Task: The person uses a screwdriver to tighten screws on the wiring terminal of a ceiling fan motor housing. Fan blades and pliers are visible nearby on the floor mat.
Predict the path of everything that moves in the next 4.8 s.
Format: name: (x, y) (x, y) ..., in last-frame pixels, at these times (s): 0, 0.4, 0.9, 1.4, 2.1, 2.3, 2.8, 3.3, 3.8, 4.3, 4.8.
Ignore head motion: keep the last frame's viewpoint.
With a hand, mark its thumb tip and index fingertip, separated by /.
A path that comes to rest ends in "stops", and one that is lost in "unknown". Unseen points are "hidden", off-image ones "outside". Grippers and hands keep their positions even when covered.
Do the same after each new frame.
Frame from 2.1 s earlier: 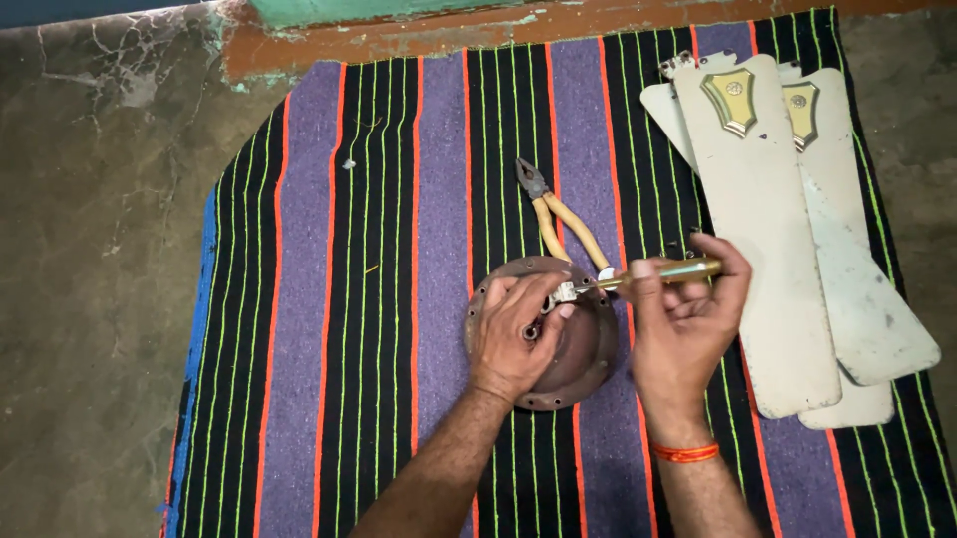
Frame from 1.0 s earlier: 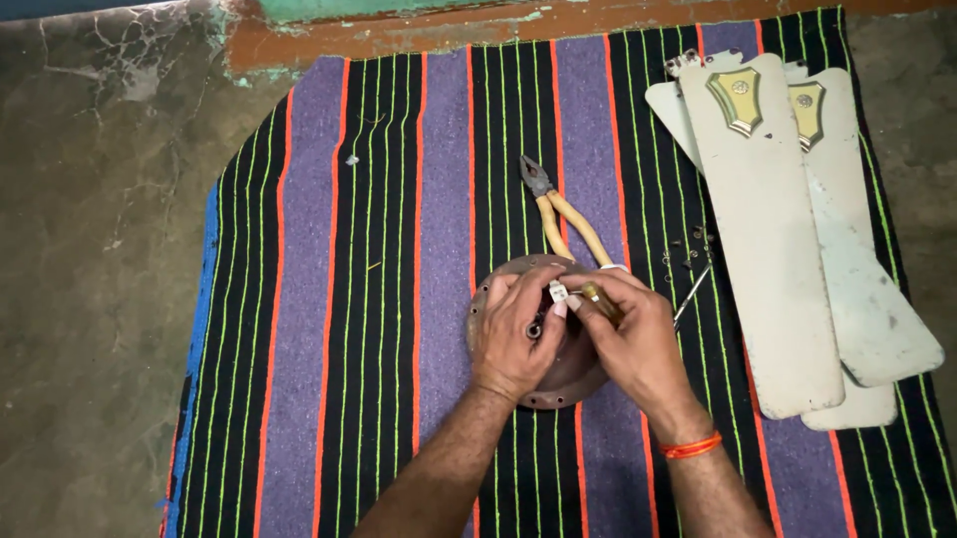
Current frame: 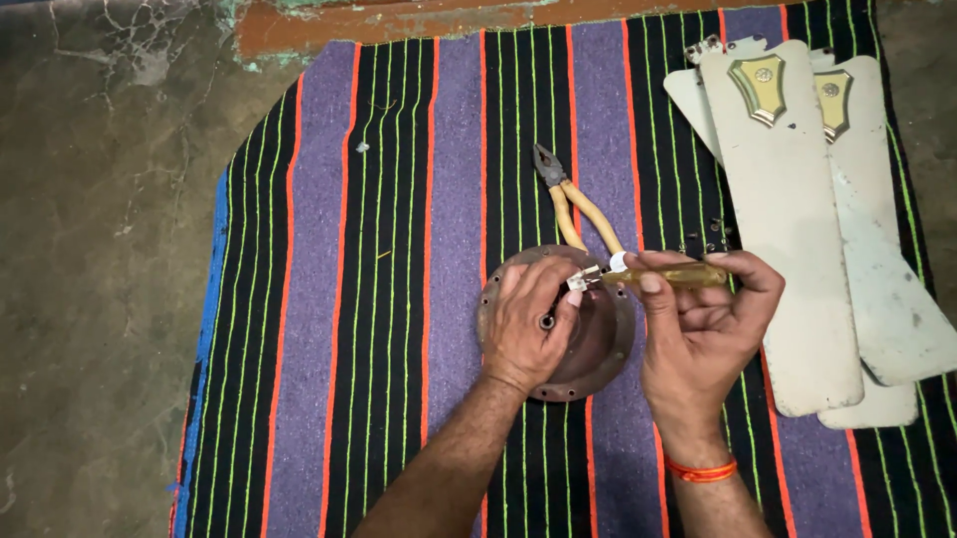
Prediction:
yellow-handled screwdriver: (661, 276) (666, 281) (670, 284) (655, 282) (634, 273) (639, 278) (637, 272) (644, 272) (616, 285) (640, 277) (657, 304)
right hand: (653, 270)/(710, 256) (656, 273)/(713, 274) (658, 274)/(725, 282) (643, 273)/(711, 273) (624, 277)/(649, 236) (616, 283)/(648, 239) (630, 276)/(660, 232) (638, 285)/(670, 230) (619, 293)/(628, 253) (625, 272)/(654, 223) (629, 300)/(631, 277)

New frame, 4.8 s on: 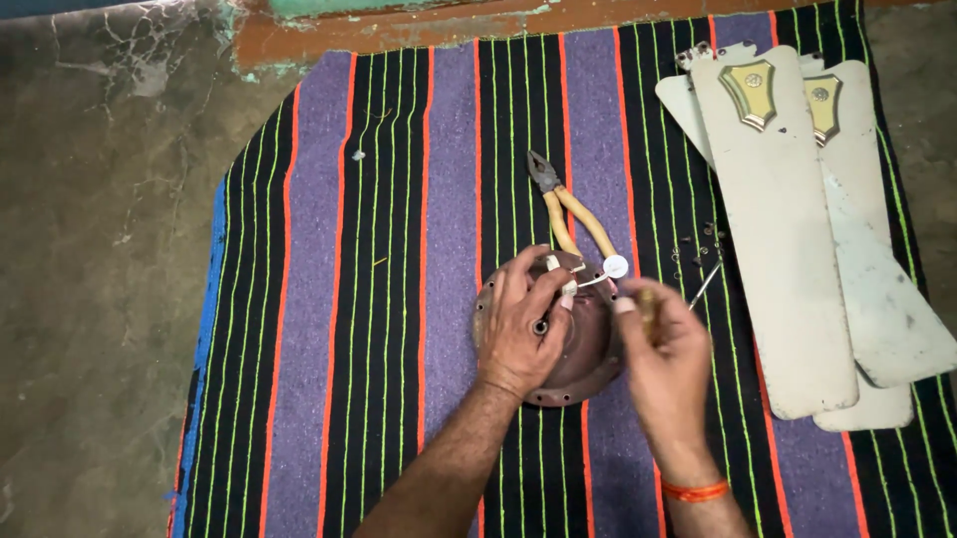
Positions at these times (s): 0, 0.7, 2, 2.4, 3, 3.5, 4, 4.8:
yellow-handled screwdriver: (648, 306) (594, 293) (610, 338) (616, 330) (615, 294) (604, 301) (668, 304) (651, 277)
white wiring terminal block with wires: (568, 287) (567, 292) (578, 317) (583, 291) (569, 288) (559, 291) (552, 285) (559, 294)
left hand: (564, 302)/(566, 271) (565, 322)/(551, 266) (565, 309)/(555, 264) (565, 302)/(556, 268) (563, 310)/(562, 270) (557, 305)/(560, 274) (560, 301)/(548, 267) (559, 312)/(549, 291)
right hand: (620, 303)/(622, 281) (576, 310)/(564, 274) (584, 337)/(585, 318) (576, 320)/(590, 288) (569, 291)/(574, 272) (571, 284)/(564, 271) (677, 294)/(684, 254) (610, 273)/(687, 242)

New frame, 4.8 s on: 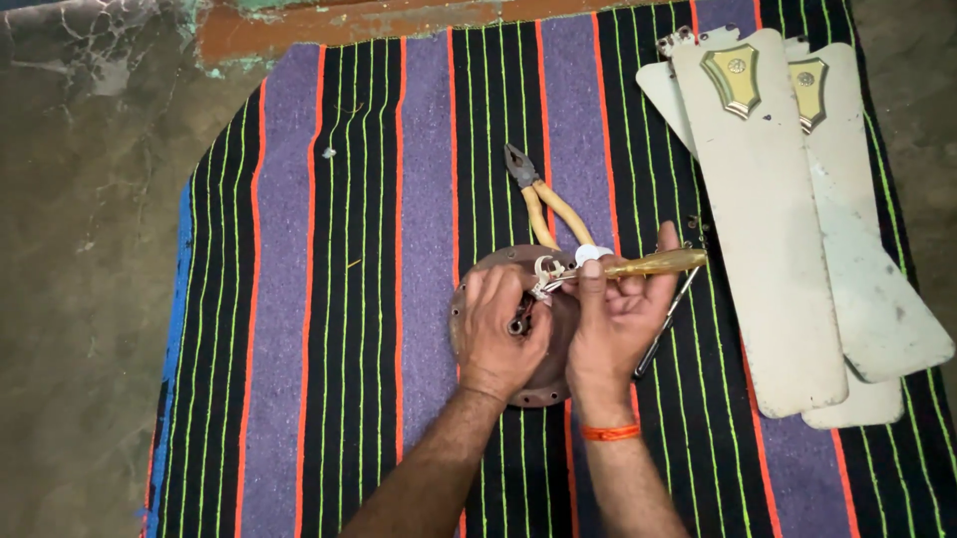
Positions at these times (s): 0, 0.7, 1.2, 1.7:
yellow-handled screwdriver: (634, 267) (624, 283) (629, 281) (636, 289)
left hand: (542, 305)/(530, 284) (547, 307)/(536, 280) (548, 260)/(530, 246) (552, 247)/(543, 259)
right hand: (591, 264)/(672, 230) (575, 279)/(680, 245) (590, 279)/(688, 255) (597, 282)/(697, 261)

